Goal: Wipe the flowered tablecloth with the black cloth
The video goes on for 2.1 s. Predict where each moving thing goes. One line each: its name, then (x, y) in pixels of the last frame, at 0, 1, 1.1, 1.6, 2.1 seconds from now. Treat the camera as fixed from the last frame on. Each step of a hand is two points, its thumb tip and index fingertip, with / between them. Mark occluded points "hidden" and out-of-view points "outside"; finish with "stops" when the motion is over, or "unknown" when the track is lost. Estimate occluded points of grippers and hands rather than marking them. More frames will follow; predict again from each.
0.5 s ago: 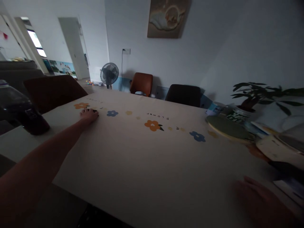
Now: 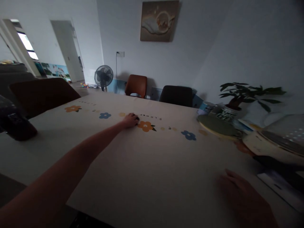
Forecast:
black cloth: (135, 120) (133, 156) (111, 142) (90, 142) (203, 218)
left hand: (139, 124)/(138, 122) (128, 164)/(137, 154) (107, 150)/(116, 141) (88, 149)/(94, 139) outside/(210, 212)
right hand: (224, 178)/(220, 177) (226, 181)/(223, 180) (226, 181)/(223, 179) (236, 182)/(230, 178) outside

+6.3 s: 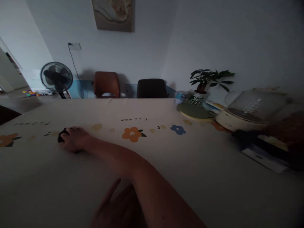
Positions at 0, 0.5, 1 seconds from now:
black cloth: (63, 137) (149, 127) (204, 147)
left hand: (138, 211)/(144, 197) (121, 202)/(135, 195) (110, 187)/(112, 167)
right hand: (52, 146)/(60, 139) (149, 130)/(146, 126) (199, 149)/(196, 143)

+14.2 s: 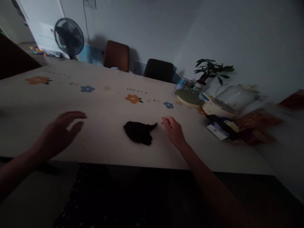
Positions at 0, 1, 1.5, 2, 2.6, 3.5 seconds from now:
black cloth: (139, 132) (87, 88) (48, 82) (155, 99) (150, 112) (97, 114)
left hand: (81, 122)/(85, 118) (89, 90)/(88, 87) (69, 86)/(61, 83) (162, 102)/(160, 100) (151, 115)/(153, 111) (98, 118)/(101, 110)
right hand: (163, 119)/(160, 120) (176, 125)/(172, 127) unknown

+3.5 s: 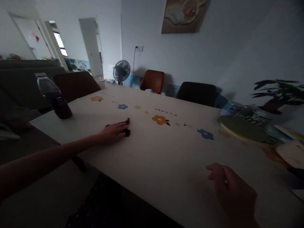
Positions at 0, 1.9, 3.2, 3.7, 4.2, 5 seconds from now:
black cloth: (124, 129) (100, 125) (94, 100) (139, 100) (211, 128) (142, 105)
left hand: (124, 133)/(128, 126) (99, 129)/(103, 122) (101, 101)/(95, 100) (144, 104)/(141, 101) (217, 135)/(216, 130) (145, 110)/(142, 106)

